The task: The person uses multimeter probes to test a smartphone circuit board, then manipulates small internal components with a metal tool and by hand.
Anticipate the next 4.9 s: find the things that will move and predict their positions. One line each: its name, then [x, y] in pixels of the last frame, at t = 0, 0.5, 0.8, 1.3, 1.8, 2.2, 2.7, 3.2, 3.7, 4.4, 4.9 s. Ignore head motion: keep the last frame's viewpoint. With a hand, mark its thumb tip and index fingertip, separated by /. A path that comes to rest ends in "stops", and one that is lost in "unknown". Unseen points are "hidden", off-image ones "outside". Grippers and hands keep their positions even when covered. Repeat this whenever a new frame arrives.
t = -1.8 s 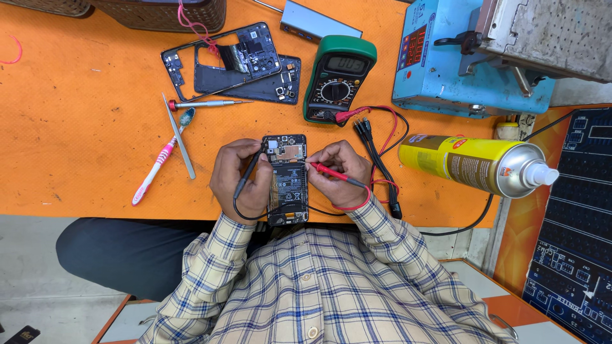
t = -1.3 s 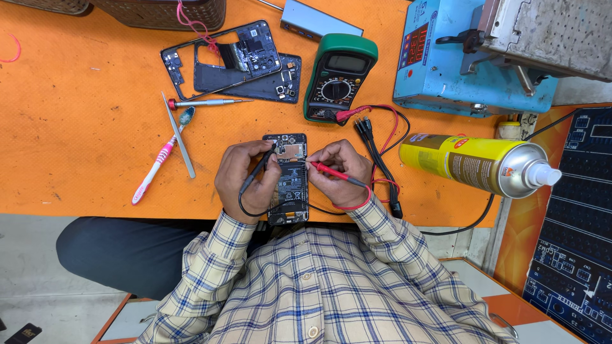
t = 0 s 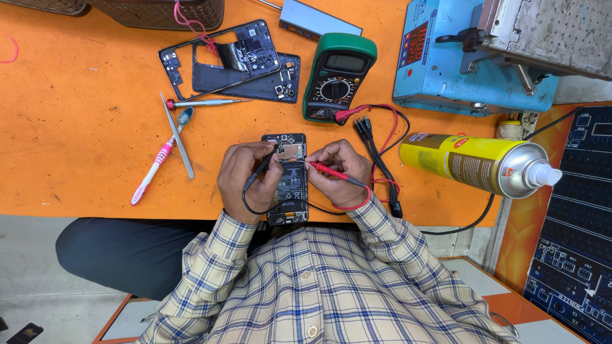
red multimeter probe: [332, 172] [331, 172] [332, 172] [332, 172] [331, 171] [331, 171] [331, 171] [332, 172] [333, 171] [340, 171] [332, 157]
black multimeter probe: [259, 169] [259, 170] [259, 169] [261, 169] [274, 193] [285, 194] [285, 195] [286, 196] [266, 181] [254, 180] [320, 192]
left hand: [276, 156]/[267, 152] [276, 156]/[267, 153] [276, 156]/[265, 153] [278, 157]/[267, 154] [283, 166]/[276, 159] [288, 167]/[281, 159] [287, 165]/[281, 158] [288, 167]/[282, 160] [280, 159]/[270, 156] [261, 158]/[260, 150] [317, 180]/[323, 151]
right hand: [306, 165]/[323, 157] [305, 166]/[323, 159] [307, 165]/[324, 158] [306, 165]/[323, 157] [307, 164]/[323, 157] [307, 164]/[323, 157] [306, 164]/[323, 157] [307, 165]/[323, 157] [308, 164]/[324, 156] [317, 159]/[331, 153] [337, 159]/[344, 145]

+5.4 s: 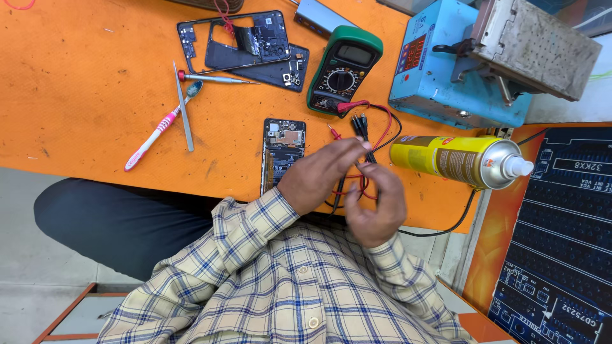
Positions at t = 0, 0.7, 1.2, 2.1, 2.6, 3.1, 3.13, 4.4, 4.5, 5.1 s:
opened smartphone body: [282, 160] [282, 160] [277, 158] [278, 157] [269, 156] [270, 156] [270, 156] [266, 157] [262, 158] [261, 163]
phone circuit board with copper shield: [288, 136] [288, 136] [285, 134] [290, 131] [281, 127] [285, 131] [285, 131] [275, 133] [268, 134] [269, 143]
black multimeter probe: [342, 179] [349, 149] stops
left hand: [354, 181]/[364, 146] [287, 191]/[285, 170] [291, 192]/[279, 154] [284, 157]/[265, 139] [266, 154]/[259, 140] [269, 157]/[260, 139] [269, 157]/[260, 139] [268, 159]/[255, 150] [263, 161]/[251, 156] [260, 165]/[249, 148]
right hand: [358, 183]/[370, 169] [332, 182]/[332, 171] [317, 191]/[319, 185] [327, 179]/[331, 171] [304, 160]/[301, 142] [301, 158]/[298, 145] [301, 158]/[299, 145] [296, 145]/[293, 134] [287, 148]/[286, 130] [292, 158]/[286, 140]

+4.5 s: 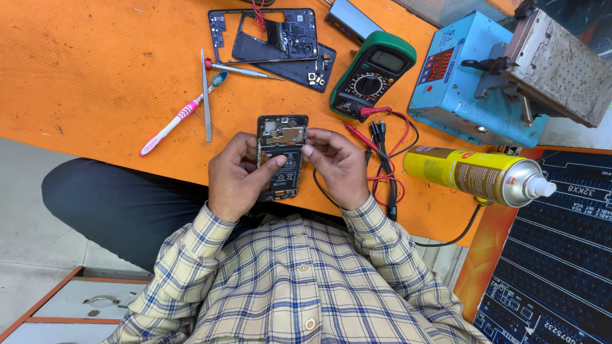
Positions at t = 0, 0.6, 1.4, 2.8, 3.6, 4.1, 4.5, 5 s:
opened smartphone body: [281, 157] [283, 161] [280, 168] [277, 172] [284, 170] [287, 158] [276, 156] [284, 159]
phone circuit board with copper shield: [286, 133] [287, 142] [283, 154] [280, 165] [289, 160] [292, 139] [270, 126] [277, 127]
left hand: [279, 160]/[267, 153] [278, 163]/[269, 145] [294, 162]/[271, 131] [295, 175]/[272, 151] [296, 173]/[280, 145] [285, 157]/[270, 121] [273, 153]/[248, 108] [277, 160]/[253, 114]
right hand: [306, 149]/[305, 131] [309, 160]/[304, 141] [307, 170]/[304, 154] [305, 177]/[306, 163] [313, 168]/[313, 159] [313, 146]/[310, 133] [288, 152]/[291, 123] [293, 137]/[296, 124]

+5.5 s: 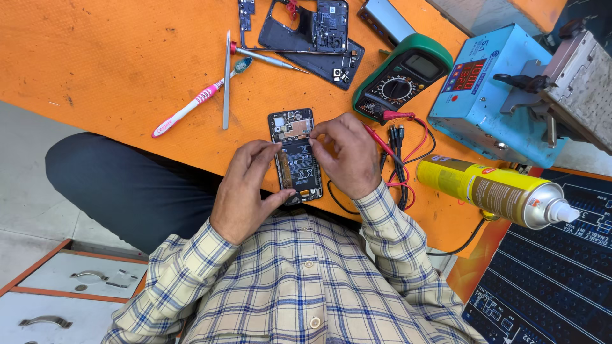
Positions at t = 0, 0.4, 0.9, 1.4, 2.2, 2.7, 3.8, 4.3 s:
opened smartphone body: [296, 158] [296, 158] [296, 158] [296, 158] [296, 158] [296, 158] [305, 148] [307, 149]
metal tweezers: [227, 83] [227, 83] [227, 83] [227, 83] [227, 83] [227, 83] [231, 80] [221, 130]
left hand: [292, 195]/[277, 143] [288, 205]/[280, 146] [287, 207]/[279, 146] [289, 208]/[279, 145] [288, 208]/[278, 144] [287, 207]/[277, 144] [227, 100]/[217, 80] [226, 134]/[212, 117]
right hand: [314, 143]/[316, 135] [307, 146]/[310, 137] [308, 143]/[312, 134] [308, 152]/[307, 142] [294, 146]/[297, 138] [299, 157]/[292, 137] [314, 185]/[315, 140] [309, 182]/[332, 127]

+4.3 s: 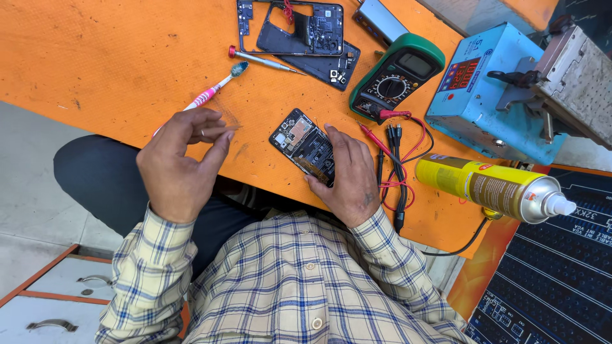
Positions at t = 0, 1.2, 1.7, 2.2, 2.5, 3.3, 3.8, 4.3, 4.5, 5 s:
opened smartphone body: [306, 148] [302, 153] [302, 155] [300, 155] [296, 151] [313, 160] [311, 169] [294, 160] stops
phone circuit board with copper shield: [295, 129] [283, 141] [283, 142] [286, 141] [285, 141] [357, 145] [362, 149] [363, 149] [361, 148] [357, 146]
metal tweezers: [220, 129] [285, 92] [296, 83] [298, 80] [272, 59] [224, 109] [224, 109] [224, 109] [224, 109] [233, 102]
pink and white toothbrush: [202, 99] [202, 99] [202, 99] [202, 99] [202, 99] [202, 99] [202, 99] [202, 99] [202, 99] [216, 93]
silver screwdriver with red cap: [262, 61] [262, 61] [262, 61] [262, 61] [262, 61] [262, 61] [262, 61] [260, 60] [251, 55] [212, 59]
left hand: [225, 133]/[211, 116] [284, 109]/[289, 98] [290, 96]/[296, 93] [290, 95]/[295, 91] [273, 82]/[277, 65] [300, 170]/[298, 138] [290, 181]/[313, 144] [224, 55]/[230, 45] [210, 42]/[209, 44] [229, 119]/[213, 83]
right hand: [309, 180]/[329, 125] [310, 184]/[316, 123] [309, 185]/[317, 125] [287, 177]/[302, 127] [286, 170]/[299, 124] [343, 169]/[368, 129] [351, 173]/[374, 133] [350, 176]/[374, 136] [349, 174]/[372, 135] [344, 173]/[367, 132]

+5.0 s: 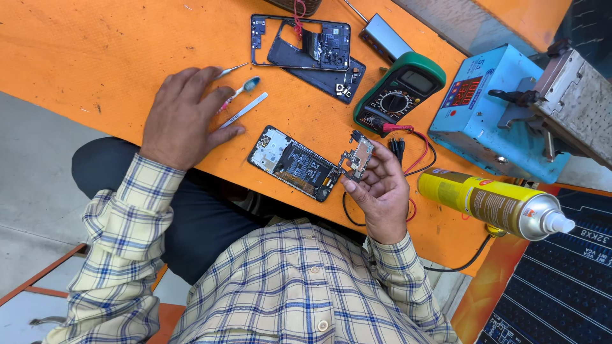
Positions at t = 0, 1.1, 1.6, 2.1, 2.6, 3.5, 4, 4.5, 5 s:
phone circuit board with copper shield: [358, 156] [353, 157] [352, 157] [348, 162] [340, 166] [334, 162] [330, 165] [340, 163] [342, 163]
metal tweezers: [241, 113] [176, 65] stops
pink and white toothbrush: [226, 102] [152, 67] stops
silver screwdriver with red cap: [224, 73] [139, 44] stops
black phone midframe: [300, 43] [288, 49] [207, 61] [193, 75] stops
dark blue phone back cover: [317, 70] [317, 70] [317, 70] [317, 70] [309, 75] [273, 101] stops
left hand: [237, 129]/[224, 95] [253, 74]/[248, 68] [195, 111]/[185, 110] [280, 112]/[286, 56] [286, 99]/[305, 40] [304, 177]/[299, 154] [299, 171]/[301, 160] [284, 126]/[292, 118] [288, 125]/[287, 120]
right hand: [345, 181]/[368, 143] [341, 182]/[364, 143] [339, 182]/[362, 143] [336, 187]/[359, 143] [329, 192]/[355, 149] [318, 189]/[348, 146] [326, 178]/[332, 150] [335, 171]/[346, 148] [336, 167]/[350, 153]

